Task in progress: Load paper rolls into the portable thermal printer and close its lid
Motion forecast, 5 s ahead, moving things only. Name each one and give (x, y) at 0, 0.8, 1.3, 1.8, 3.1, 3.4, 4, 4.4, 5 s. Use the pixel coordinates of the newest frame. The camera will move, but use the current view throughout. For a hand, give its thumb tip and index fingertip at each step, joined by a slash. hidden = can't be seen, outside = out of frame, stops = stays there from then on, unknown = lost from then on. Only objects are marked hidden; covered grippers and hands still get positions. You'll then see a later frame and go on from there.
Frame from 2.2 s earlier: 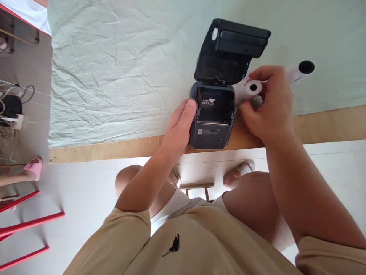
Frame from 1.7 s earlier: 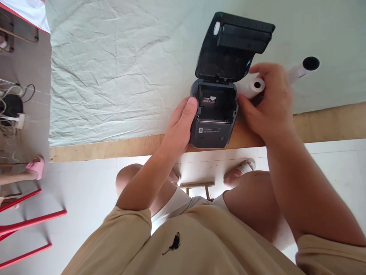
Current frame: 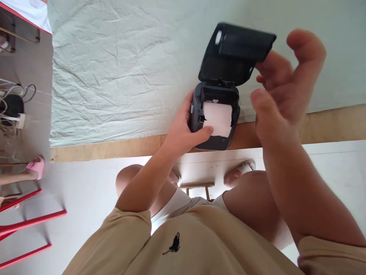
white paper roll with narrow core: (218, 115) hidden hidden hidden (288, 75) (252, 87) stops
white paper roll with wide black core: (301, 72) (301, 72) (301, 72) (301, 72) (301, 72) (301, 72) (292, 74) (233, 94) (220, 107)
left hand: (220, 127)/(205, 91) (203, 98)/(210, 94) (187, 86)/(201, 106) (195, 89)/(208, 107) (199, 95)/(208, 107) (199, 96)/(208, 107) (200, 95)/(209, 107) (208, 97)/(210, 104) (210, 98)/(211, 104)

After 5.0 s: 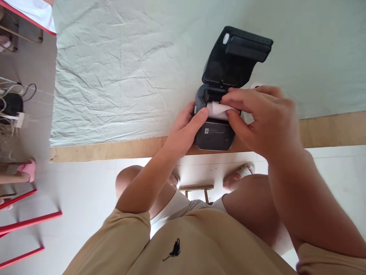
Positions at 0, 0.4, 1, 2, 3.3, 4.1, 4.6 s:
white paper roll with narrow core: (256, 86) (256, 86) (256, 86) (256, 86) (256, 86) (253, 94) (268, 90)
white paper roll with wide black core: (222, 111) (218, 114) hidden hidden (319, 77) (294, 89) (294, 89)
left hand: (211, 103)/(213, 108) (214, 109)/(207, 100) (218, 126)/(205, 96) (186, 98)/(200, 109) (205, 98)/(209, 103) stops
right hand: (233, 109)/(219, 109) (219, 124)/(213, 125) (256, 103)/(259, 121) (220, 128)/(239, 111) (247, 96)/(249, 76) (244, 104)/(248, 81) (244, 110)/(269, 74)

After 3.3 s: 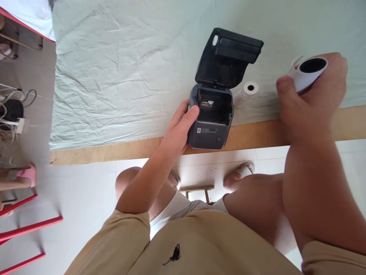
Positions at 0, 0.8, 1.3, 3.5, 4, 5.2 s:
white paper roll with narrow core: (245, 92) (245, 93) (257, 89) hidden hidden (226, 107)
white paper roll with wide black core: (304, 75) (283, 87) stops
left hand: (198, 99)/(204, 103) (198, 101)/(205, 103) (198, 99)/(205, 103) (212, 114)/(200, 104) (185, 93)/(200, 102) (200, 101)/(204, 108)
right hand: (240, 95)/(241, 76) (238, 103)/(241, 81) (237, 108)/(257, 74) (214, 115)/(218, 79) (219, 126)/(224, 79) (223, 115)/(219, 98)

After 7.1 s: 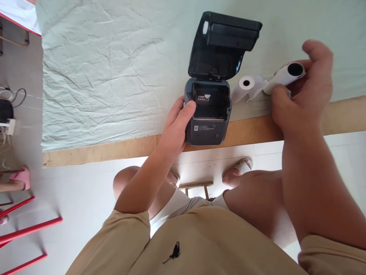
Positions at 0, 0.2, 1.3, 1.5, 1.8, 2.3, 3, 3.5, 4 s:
white paper roll with wide black core: (284, 78) (282, 80) (211, 111) (211, 113) (211, 112) (211, 111) (210, 109) (219, 108) (303, 70)
left hand: (193, 96)/(201, 104) (193, 93)/(200, 101) (212, 122)/(196, 87) (212, 127)/(194, 86) (205, 109)/(199, 98) (183, 87)/(199, 102) (188, 94)/(202, 106) stops
right hand: (271, 86)/(290, 47) (262, 84)/(288, 46) (243, 100)/(269, 35) (260, 103)/(271, 58) (214, 120)/(227, 84) (213, 119)/(225, 78) (231, 93)/(222, 98) (223, 113)/(215, 95) (277, 79)/(281, 65)

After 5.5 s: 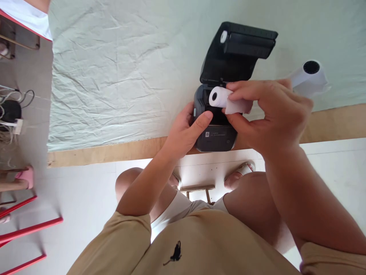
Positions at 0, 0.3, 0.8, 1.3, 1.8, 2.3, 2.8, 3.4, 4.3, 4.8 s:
white paper roll with narrow core: (228, 99) (222, 104) (216, 114) hidden hidden hidden hidden (221, 114) (254, 92) (247, 93)
left hand: (211, 106)/(211, 108) (209, 102)/(214, 110) (213, 111)/(204, 94) (220, 132)/(199, 88) (215, 118)/(210, 101) (208, 111)/(211, 97) (178, 92)/(200, 107) (203, 107)/(209, 98) (200, 97)/(200, 92) (200, 97)/(202, 93)
right hand: (238, 102)/(224, 104) (228, 105)/(216, 109) (219, 125)/(215, 127) (275, 95)/(273, 61) (221, 119)/(223, 85) (222, 118)/(223, 84) unknown

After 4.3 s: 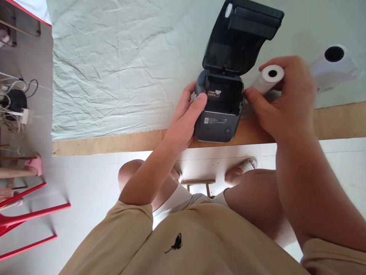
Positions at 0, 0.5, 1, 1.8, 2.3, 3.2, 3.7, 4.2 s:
white paper roll with wide black core: (325, 63) (317, 64) (313, 65) (300, 71) (308, 60) (223, 108) hidden hidden
left hand: (205, 85)/(204, 82) (205, 86)/(207, 83) (205, 88)/(205, 83) (204, 90)/(208, 84) (210, 95)/(206, 82) (223, 122)/(210, 82) (216, 107)/(211, 90) (207, 99)/(211, 84)

